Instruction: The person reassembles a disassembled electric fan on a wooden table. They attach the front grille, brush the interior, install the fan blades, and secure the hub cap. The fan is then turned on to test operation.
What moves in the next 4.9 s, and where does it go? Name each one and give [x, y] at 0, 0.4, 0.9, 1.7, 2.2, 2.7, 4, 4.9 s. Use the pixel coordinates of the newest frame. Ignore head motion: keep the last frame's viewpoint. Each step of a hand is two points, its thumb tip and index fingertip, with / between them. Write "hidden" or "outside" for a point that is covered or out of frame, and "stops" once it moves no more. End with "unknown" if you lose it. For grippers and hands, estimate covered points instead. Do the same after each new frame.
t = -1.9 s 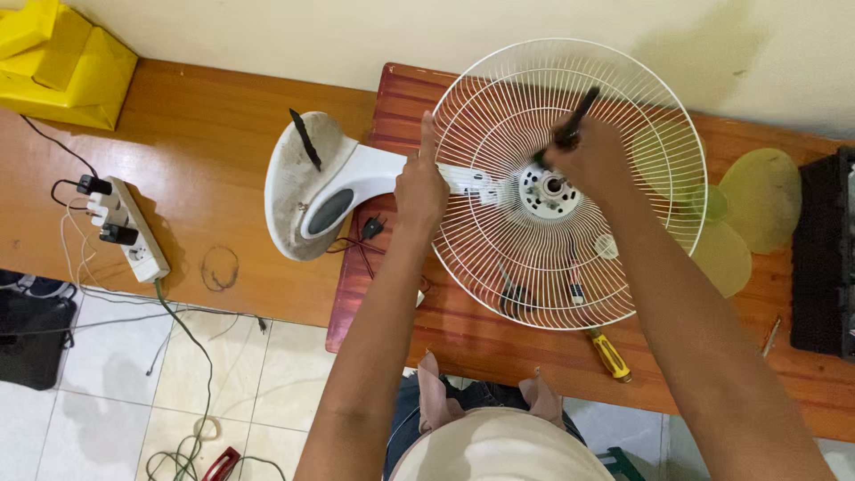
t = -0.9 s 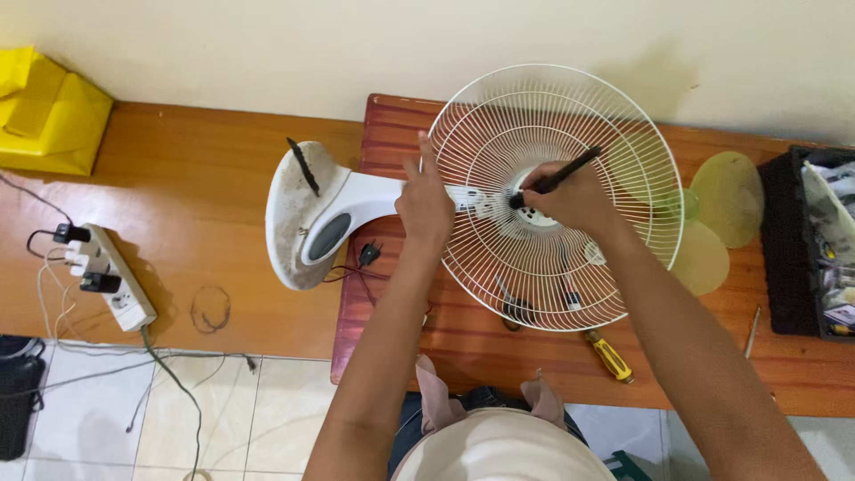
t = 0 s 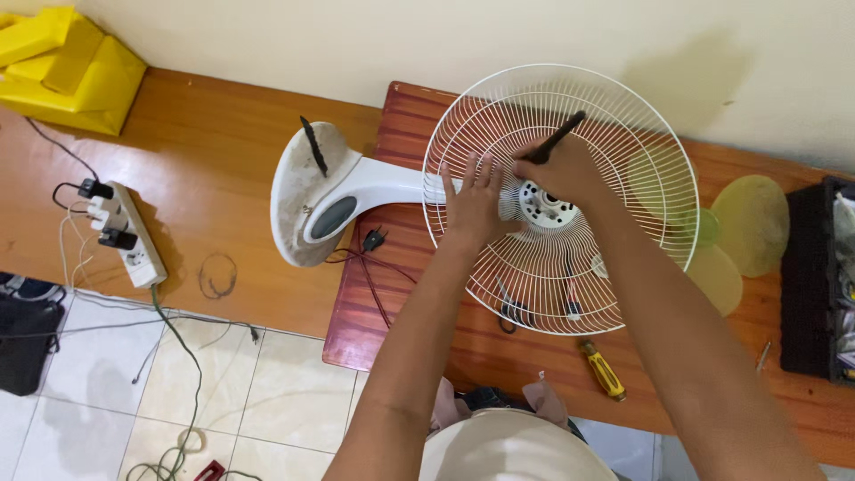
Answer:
black brush with red band: [550, 142] [616, 179] [614, 193] [602, 129] [571, 102] [596, 113] [615, 208] [610, 170]
left hand: [522, 235]/[497, 163] [523, 235]/[509, 170] [525, 251]/[512, 168] [534, 254]/[510, 164] [535, 253]/[513, 162] [536, 253]/[512, 162] [529, 214]/[509, 168] [521, 207]/[512, 169]
right hand: [522, 166]/[522, 158] [583, 207]/[582, 197] [579, 214]/[578, 205] [586, 133]/[586, 131] [563, 103]/[560, 99] [582, 119]/[581, 113] [595, 217]/[588, 211] [606, 166]/[598, 164]

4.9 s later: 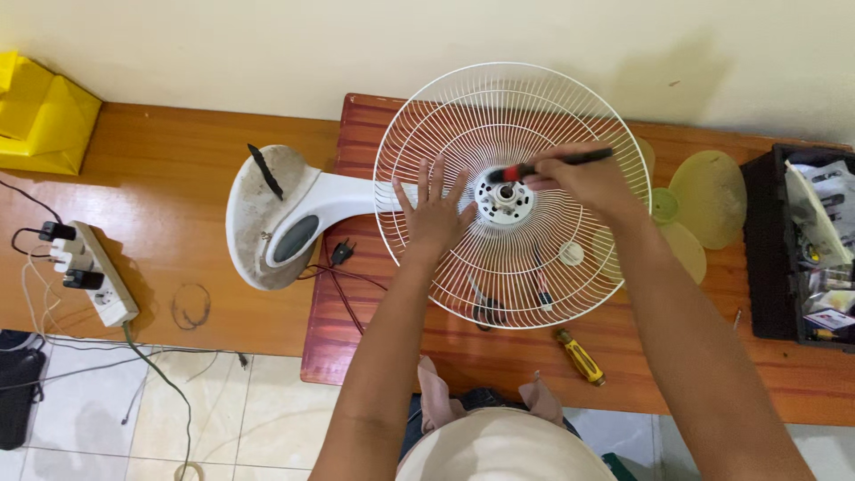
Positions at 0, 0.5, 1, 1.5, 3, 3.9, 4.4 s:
black brush with red band: [550, 163] [515, 140] [452, 138] [458, 121] [588, 197] [548, 209] [538, 196]
left hand: [477, 207]/[465, 171] [478, 210]/[470, 174] [525, 291]/[500, 199] [519, 290]/[502, 200] [502, 242]/[482, 201] [299, 251]/[234, 238] [348, 261]/[328, 249]
right hand: [546, 160]/[538, 158] [513, 142]/[505, 139] [449, 138]/[442, 135] [445, 121]/[439, 116] [570, 186]/[559, 184] [531, 195]/[541, 169] [509, 204]/[532, 162]

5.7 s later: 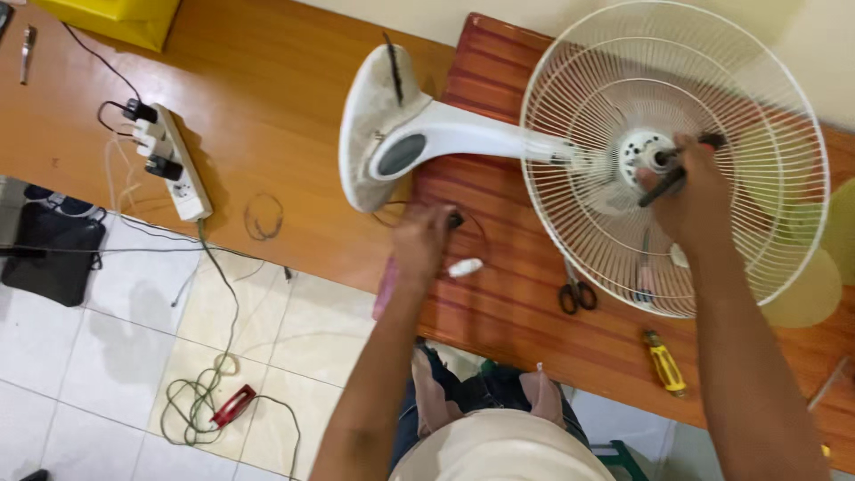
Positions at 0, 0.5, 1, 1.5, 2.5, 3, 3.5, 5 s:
white electric fan with wire grille: [585, 158] [582, 159] [578, 153] [630, 166] [632, 189] [629, 183] [596, 172] [610, 159]
black brush with red band: [680, 171] [675, 172] [668, 169] [719, 187] [718, 217] [724, 214] outside outside
black power plug with cord: [453, 219] [448, 232] [207, 223] [153, 174] [189, 182] stops
left hand: [448, 212]/[442, 214] [427, 255]/[423, 243] [217, 219]/[205, 215] [161, 179]/[153, 177] [173, 157]/[143, 153] [450, 182]/[433, 111] [408, 177]/[382, 110] [440, 166]/[400, 99]
right hand: [639, 176]/[678, 137] [633, 173]/[678, 136] [631, 174]/[671, 139] [676, 173]/[708, 152] [678, 207]/[703, 186] [690, 219]/[724, 176] outside [846, 234]/[854, 214]

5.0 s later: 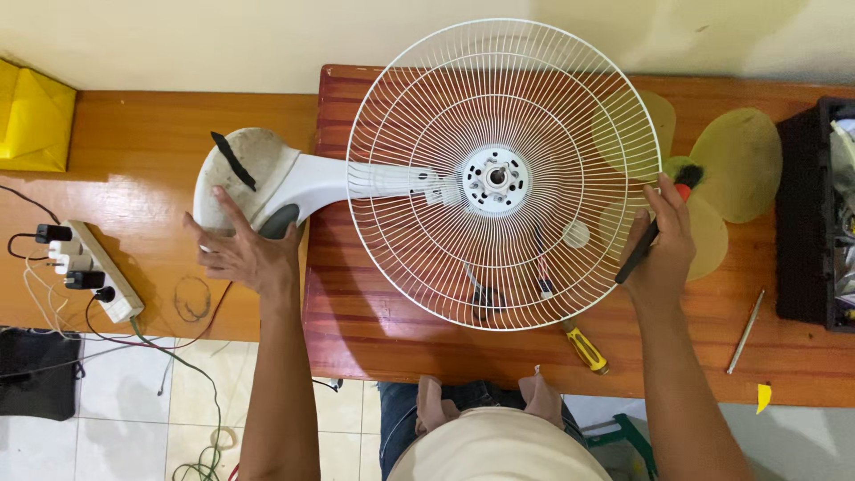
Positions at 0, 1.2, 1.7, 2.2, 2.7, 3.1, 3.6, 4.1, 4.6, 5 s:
white electric fan with wire grille: [438, 186] [440, 187] [440, 188] [439, 185] [438, 187] [434, 193] [439, 183] [439, 183] [449, 190] [455, 180]
black brush with red band: [659, 224] [655, 224] [655, 227] [654, 227] [650, 232] [647, 225] [534, 190] [551, 191] [675, 212] [671, 221]
left hand: [296, 228]/[216, 189] [291, 234]/[220, 187] [284, 238]/[220, 184] [283, 233]/[222, 182] [302, 216]/[216, 180] [477, 234]/[462, 183] [505, 197]/[479, 163] [509, 190]/[489, 160] [381, 208]/[343, 190] [229, 209]/[224, 221]
right hand: [642, 210]/[646, 190] [639, 210]/[641, 188] [640, 214]/[641, 193] [640, 213]/[642, 192] [635, 218]/[638, 196] [625, 224]/[632, 198] [511, 198]/[507, 172] [523, 203]/[518, 176] [646, 191]/[647, 206] [652, 194]/[648, 213]

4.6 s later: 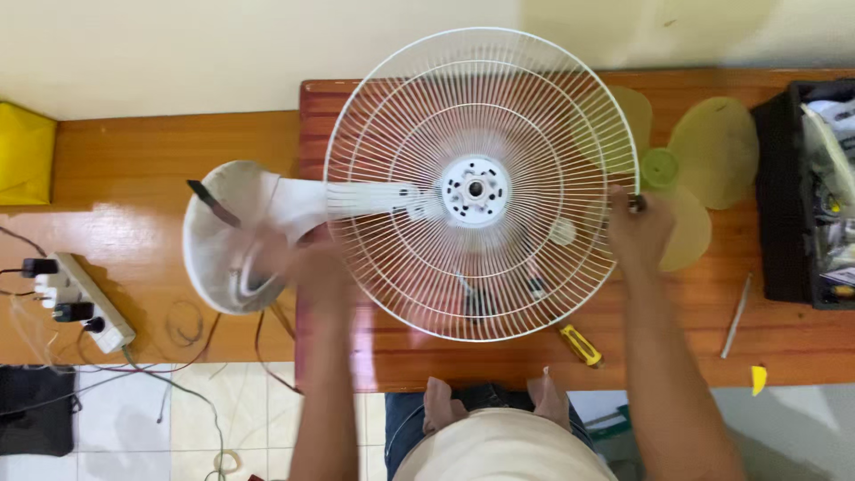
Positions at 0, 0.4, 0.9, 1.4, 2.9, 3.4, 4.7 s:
white electric fan with wire grille: [418, 199] [423, 189] [449, 180] [448, 178] [453, 173] stops
black brush with red band: [637, 203] [633, 212] [663, 211] [716, 274] [659, 290] stops
green three-blade fan propeller: [657, 167] [657, 167] [657, 167] [657, 167] [629, 127] [554, 156] [552, 156]
left hand: [344, 224]/[303, 210] [192, 238]/[189, 250] [216, 213]/[209, 231] [259, 216]/[184, 224] [454, 204]/[411, 169] [444, 178]/[420, 150] [444, 184]/[413, 163]
right hand: [607, 184]/[611, 200] [615, 187]/[614, 206] [642, 195]/[638, 207] [668, 276]/[695, 260] [718, 199]/[726, 182] [634, 200]/[631, 186] [580, 195]/[592, 140]

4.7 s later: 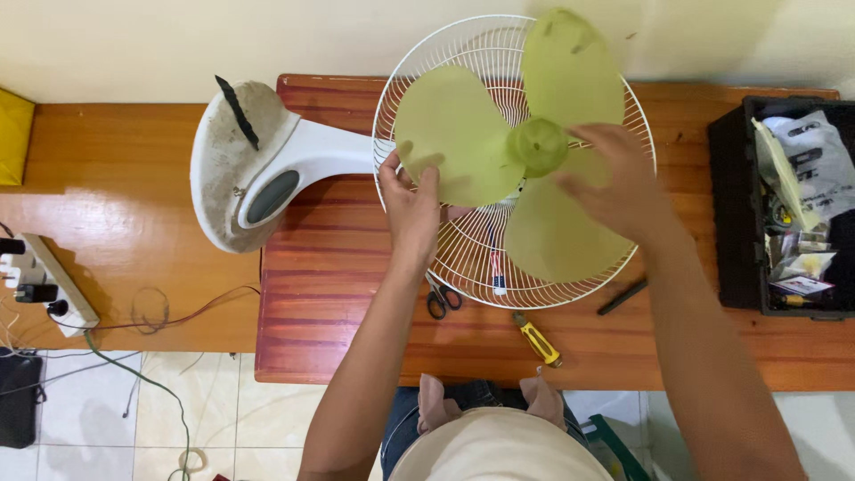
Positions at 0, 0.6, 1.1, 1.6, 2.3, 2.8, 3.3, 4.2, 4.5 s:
green three-blade fan propeller: [537, 146] [528, 132] [526, 135] [530, 136] [524, 136] [527, 139] [530, 139] [561, 116] [589, 103]
left hand: [433, 164]/[405, 144] [480, 153]/[486, 142] [507, 153]/[498, 140] [507, 158]/[499, 145] [510, 156]/[501, 144] [513, 158]/[505, 146] [513, 157]/[506, 145] [518, 158]/[514, 150] [519, 157]/[515, 149]
right hand: [561, 184]/[574, 133] [536, 169]/[520, 105] [533, 175]/[500, 121] [529, 179]/[509, 117] [524, 177]/[499, 118] [528, 180]/[504, 119] [531, 182]/[505, 123] [563, 146]/[548, 106] [611, 118]/[597, 90]

